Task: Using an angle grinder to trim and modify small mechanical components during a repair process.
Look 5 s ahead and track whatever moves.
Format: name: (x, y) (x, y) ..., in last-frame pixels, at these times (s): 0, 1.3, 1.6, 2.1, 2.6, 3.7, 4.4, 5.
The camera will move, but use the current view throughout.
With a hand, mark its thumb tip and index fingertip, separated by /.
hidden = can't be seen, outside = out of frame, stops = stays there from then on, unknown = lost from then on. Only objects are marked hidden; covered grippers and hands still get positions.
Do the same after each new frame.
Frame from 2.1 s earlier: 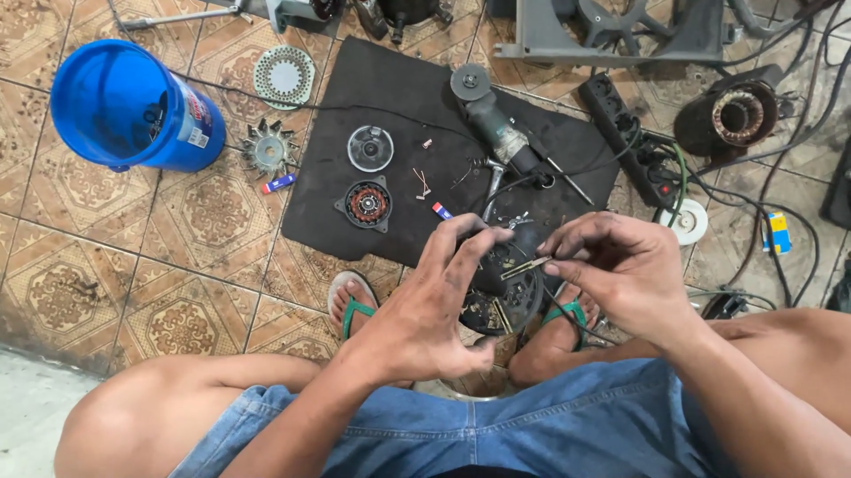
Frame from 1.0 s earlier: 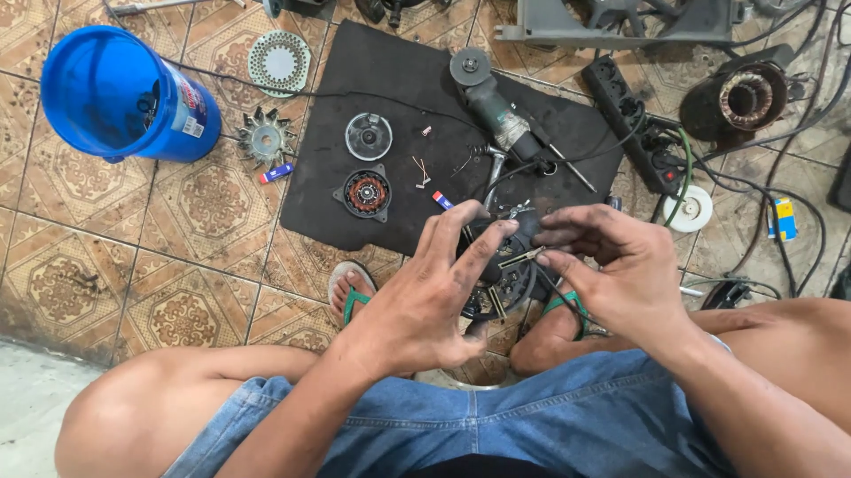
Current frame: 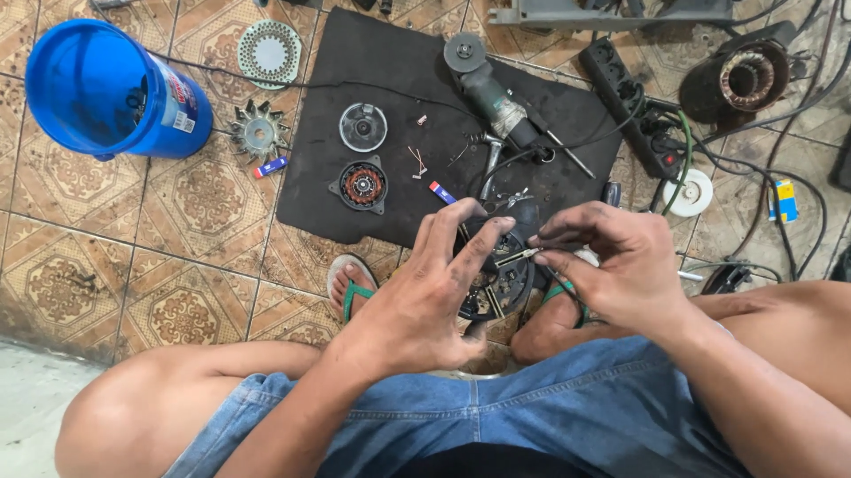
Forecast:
round black motor brush-holder cap: (489, 275) (497, 261) (497, 260) (492, 262) (499, 252) (499, 257) (497, 260) (501, 282)
left hand: (477, 332)/(507, 220) (498, 311)/(508, 210) (499, 300)/(502, 206) (511, 301)/(501, 203) (508, 301)/(498, 199) (510, 301)/(507, 202) (514, 300)/(506, 204) (508, 323)/(502, 226)
right hand: (544, 259)/(545, 238) (542, 245)/(548, 228) (539, 238)/(537, 219) (526, 254)/(528, 237) (535, 256)/(543, 221) (540, 241)/(546, 223) (525, 252)/(530, 238) (613, 184)/(620, 169)

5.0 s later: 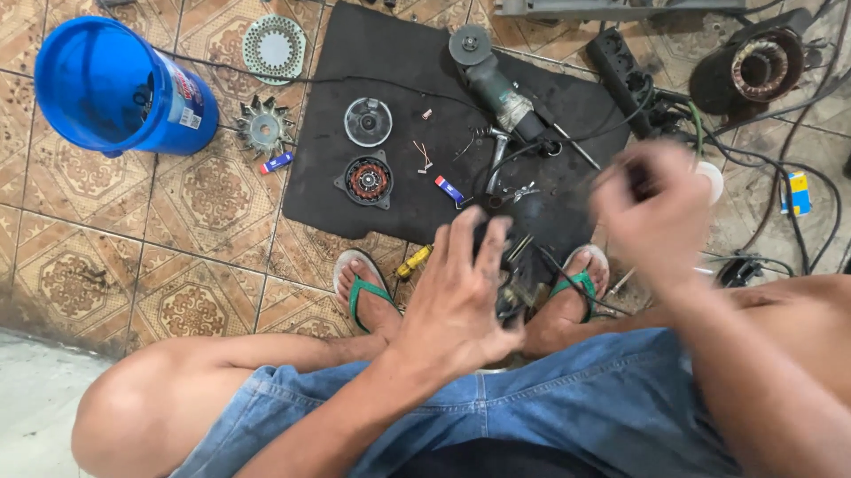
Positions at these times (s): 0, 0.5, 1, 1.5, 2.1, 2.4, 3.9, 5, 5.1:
round black motor brush-holder cap: (505, 276) (432, 269) (442, 257) (429, 223) (415, 221) stops
carbon brush with copper lead: hidden hidden hidden hidden (489, 191) (506, 206) (512, 198) (497, 242) (499, 241)
left hand: (512, 317)/(505, 220) (435, 306)/(418, 243) (433, 290)/(426, 236) (442, 237)/(421, 193) (486, 186)/(485, 183) (488, 206)/(496, 204) (459, 215)/(456, 202) (498, 251)/(493, 224) (495, 250)/(491, 231)
right hand: (615, 177)/(622, 161) (462, 183)/(467, 181) (425, 145)/(430, 138) (425, 139)/(431, 133) (492, 209)/(493, 170) (520, 209)/(520, 183) (528, 203)/(528, 176) (494, 230)/(495, 220) (491, 225)/(495, 220)

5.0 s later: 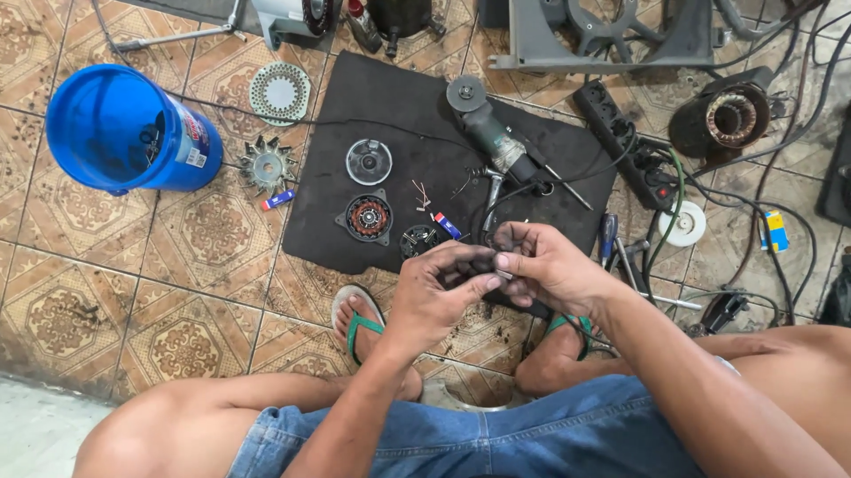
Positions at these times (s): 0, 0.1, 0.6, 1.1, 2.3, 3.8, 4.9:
carbon brush with copper lead: (497, 271) (499, 270) (476, 251) (453, 253) (521, 280) (444, 202) (448, 210)
green angle grinder: (492, 135) (492, 135) (492, 135) (486, 139) (747, 157) (527, 275) (516, 281)
left hand: (499, 281)/(494, 254) (496, 279)/(492, 261) (474, 257)/(471, 256) (451, 256)/(449, 256) (510, 294)/(513, 277) (434, 206)/(434, 203) (443, 210)/(444, 205)
right hand: (494, 259)/(494, 249) (491, 254)/(495, 249) (494, 258)/(489, 247) (500, 179)/(509, 166) (778, 218)/(697, 143) (523, 311)/(518, 277) (518, 313)/(511, 291)

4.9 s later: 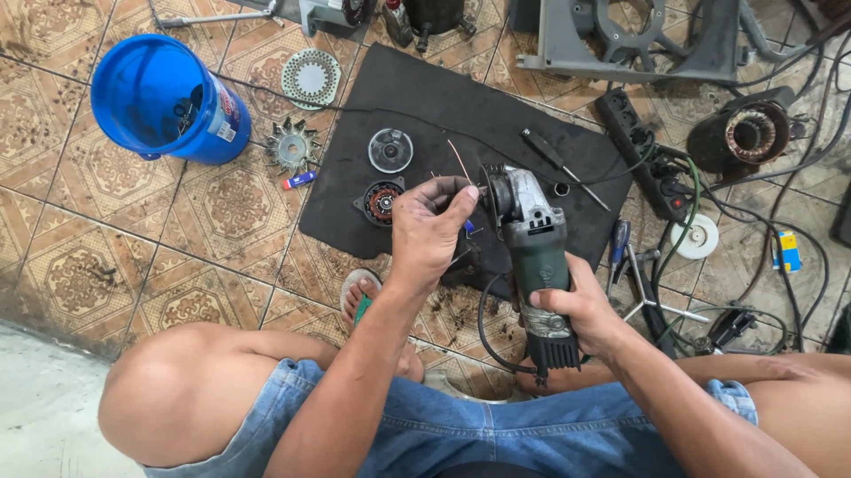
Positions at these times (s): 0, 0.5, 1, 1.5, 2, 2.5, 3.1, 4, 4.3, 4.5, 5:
carbon brush with copper lead: (479, 190) (486, 194) (485, 190) (490, 194) (520, 233) (543, 256) (546, 254) (553, 262) (542, 255) (490, 209) (484, 201)
green angle grinder: (537, 263) (540, 262) (539, 260) (543, 259) (568, 236) (580, 236) (578, 236) (575, 240) (570, 243) (560, 256) (541, 272)
left hand: (475, 189)/(475, 186) (481, 196)/(479, 191) (479, 193)/(479, 189) (486, 196)/(485, 192) (514, 236)/(515, 229) (533, 261)/(535, 254) (550, 267)/(542, 243) (544, 272)/(548, 256) (541, 267)/(534, 245) (486, 220)/(480, 199) (485, 210)/(477, 193)
right hand: (536, 295)/(529, 276) (534, 294)/(530, 273) (534, 295)/(530, 274) (540, 289)/(534, 270) (549, 261)/(554, 247) (551, 256)/(563, 243) (550, 255)/(560, 244) (552, 258)/(556, 248) (543, 268)/(548, 253) (542, 285)/(541, 270) (527, 311)/(524, 285)

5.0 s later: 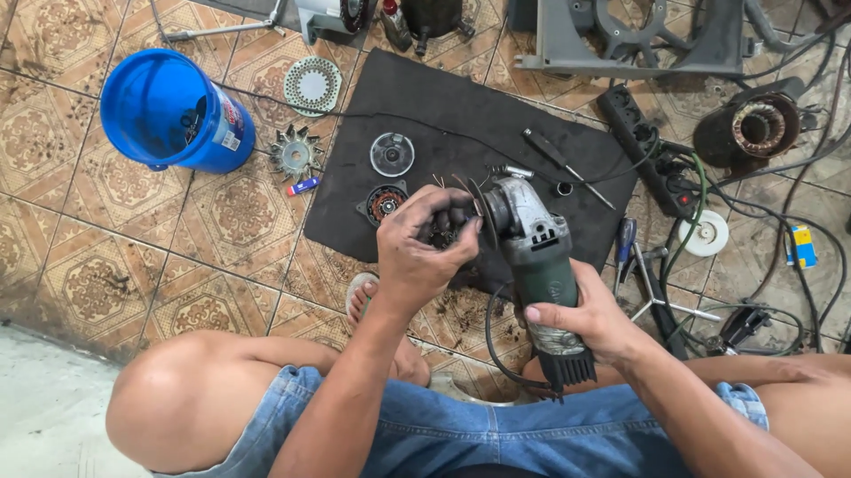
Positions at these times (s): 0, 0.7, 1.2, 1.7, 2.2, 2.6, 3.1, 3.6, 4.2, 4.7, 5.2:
carbon brush with copper lead: (477, 208) (487, 212) (483, 208) (485, 209) (487, 213) (487, 216) (492, 217) (493, 217) (507, 232) (550, 280) (551, 279)
green angle grinder: (543, 276) (544, 275) (546, 277) (547, 280) (548, 280) (547, 284) (549, 284) (545, 283) (551, 275) (579, 258) (583, 257)
left hand: (479, 217)/(470, 200) (487, 222)/(480, 204) (484, 217)/(477, 199) (487, 219)/(478, 199) (487, 224)/(477, 203) (490, 226)/(481, 208) (493, 227)/(485, 207) (494, 226)/(486, 208) (504, 241)/(498, 221) (540, 293)/(545, 272) (534, 283)/(547, 275)
right hand: (529, 317)/(526, 290) (528, 314)/(527, 284) (530, 319)/(527, 286) (530, 322)/(530, 287) (534, 322)/(532, 293) (531, 323)/(531, 297) (531, 323)/(532, 297) (530, 321)/(532, 297) (533, 307)/(537, 288) (551, 281)/(560, 270) (554, 275)/(562, 266)

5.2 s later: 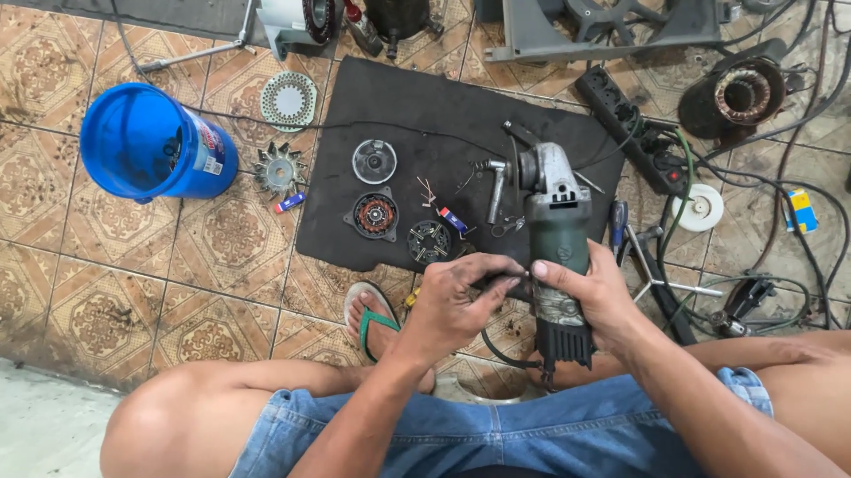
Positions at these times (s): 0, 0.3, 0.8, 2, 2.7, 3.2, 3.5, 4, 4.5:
carbon brush with copper lead: (524, 275) (521, 274) (527, 281) (450, 208) (456, 211) stops
green angle grinder: (560, 247) (550, 252) (552, 255) (530, 272) stops
left hand: (508, 280)/(519, 272) (520, 275)/(519, 254) (524, 286)/(522, 272) (449, 220)/(440, 201) (454, 224)/(447, 205) (460, 228)/(454, 207) stops
right hand: (532, 269)/(541, 258) (523, 279)/(529, 265) (532, 280)/(534, 270) (515, 311)/(519, 288) stops

